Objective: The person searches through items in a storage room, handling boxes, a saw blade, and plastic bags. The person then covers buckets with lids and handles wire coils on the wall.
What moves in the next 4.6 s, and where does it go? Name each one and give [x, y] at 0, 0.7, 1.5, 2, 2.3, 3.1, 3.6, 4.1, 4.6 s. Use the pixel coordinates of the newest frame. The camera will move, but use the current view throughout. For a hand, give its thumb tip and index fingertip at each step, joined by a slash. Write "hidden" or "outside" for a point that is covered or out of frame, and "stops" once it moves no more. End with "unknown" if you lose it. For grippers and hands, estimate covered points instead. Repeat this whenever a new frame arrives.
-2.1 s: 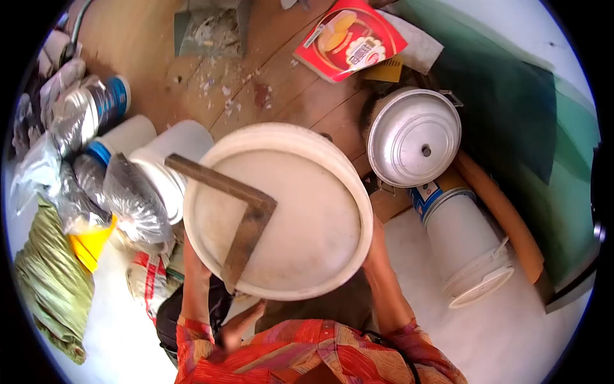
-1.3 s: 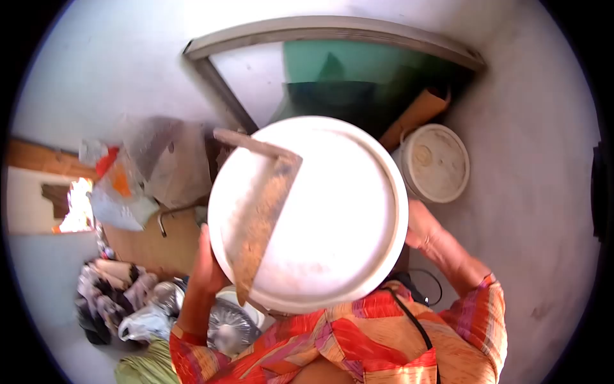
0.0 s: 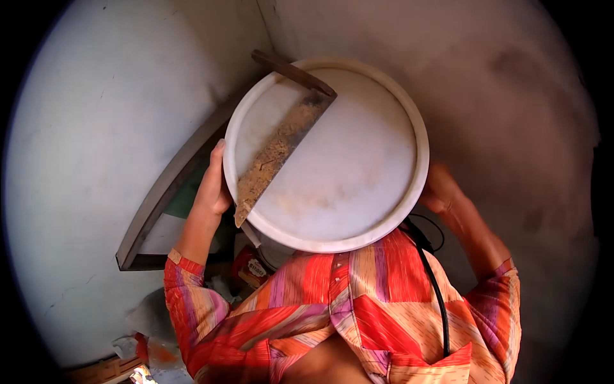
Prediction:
white plastic bucket with lid: [326, 156] [305, 193] [316, 136] [296, 109] [289, 111] [296, 137] [301, 127] [290, 128] [300, 143]
rusty L-shaped blade tool: [293, 132] [271, 176] [276, 114] [259, 87] [246, 92] [282, 109] [289, 80] [279, 78] [286, 86]
left hand: [220, 138]/[246, 137] [217, 184]/[241, 181] [237, 103]/[254, 114] [239, 96]/[245, 99] [230, 109]/[236, 111] [259, 137]/[263, 126] [269, 104]/[251, 107] [260, 103]/[250, 99] [258, 102]/[259, 94]
right hand: [414, 152]/[396, 154] [409, 190]/[390, 193] [387, 98]/[381, 102] [364, 84]/[357, 89] [369, 78]/[362, 86] [400, 115]/[400, 112] [387, 90]/[385, 86] [380, 89]/[376, 84] [395, 112]/[391, 107]

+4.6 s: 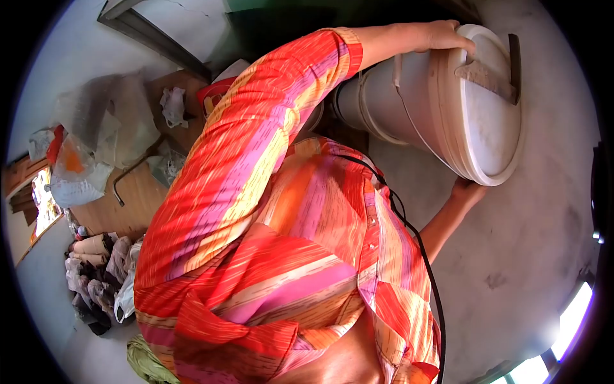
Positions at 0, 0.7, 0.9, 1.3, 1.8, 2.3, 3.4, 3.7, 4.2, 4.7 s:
white plastic bucket with lid: [451, 104] [446, 115] [445, 114] [455, 103] [438, 101] outside stops
rusty L-shaped blade tool: [496, 83] [497, 99] [496, 99] [504, 80] [503, 26] outside stops
left hand: [471, 52]/[462, 39] [484, 47]/[482, 56] [485, 47]/[484, 57] [483, 12]/[484, 28] [474, 14]/[472, 23] outside [325, 58]/[327, 58] [333, 60]/[337, 60] [369, 74]/[370, 77] [388, 75]/[386, 79]
right hand: [492, 171]/[488, 161] [456, 186]/[453, 172] [458, 188]/[452, 173] [478, 191]/[470, 179] [480, 176]/[474, 164] [459, 192]/[454, 184] [440, 216]/[437, 209] [435, 212]/[431, 206] [416, 228]/[413, 223] [381, 259]/[382, 256]

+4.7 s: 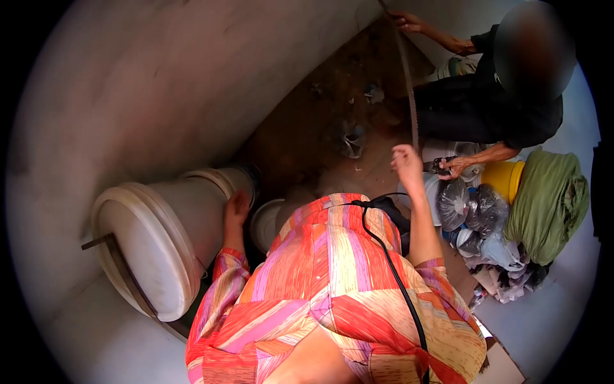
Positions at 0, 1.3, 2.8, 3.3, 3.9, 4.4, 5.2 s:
long serrated saw blade: [410, 86] outside [414, 73] [435, 64] [411, 74] [408, 77] [411, 60]
tangled wire coil bundle: hidden [333, 12] [359, 44] [340, 44] [375, 31] [378, 36] [390, 41]
left hand: [237, 194]/[240, 191] outside [361, 47]/[365, 47] [337, 4]/[349, 11] outside/[389, 1] outside/[406, 0] [389, 51]/[387, 54]
right hand: [398, 153]/[395, 149] outside [426, 64]/[421, 62] [490, 61]/[485, 56] [496, 80]/[493, 76] [499, 81]/[494, 77] [438, 44]/[433, 42]

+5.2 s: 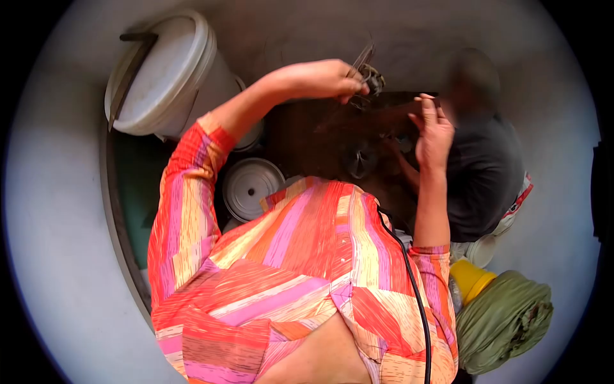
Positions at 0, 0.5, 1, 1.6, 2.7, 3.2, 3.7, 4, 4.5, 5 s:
long serrated saw blade: [393, 110] [376, 92] [369, 77] [399, 89] [399, 2] [444, 44] [485, 100] [438, 21] hidden hidden
tangled wire coil bundle: [367, 82] [372, 117] [367, 103] [338, 80] [212, 97] [123, 40] [88, 21] [87, 46] [95, 54] [77, 62]
left hand: [358, 92]/[361, 95] [348, 79]/[349, 79] [355, 71]/[358, 70] [316, 51]/[317, 56] [143, 86]/[159, 85] unknown
right hand: [428, 101]/[424, 97] [395, 77]/[393, 70] [380, 71]/[373, 62] [429, 80]/[418, 75] outside unknown

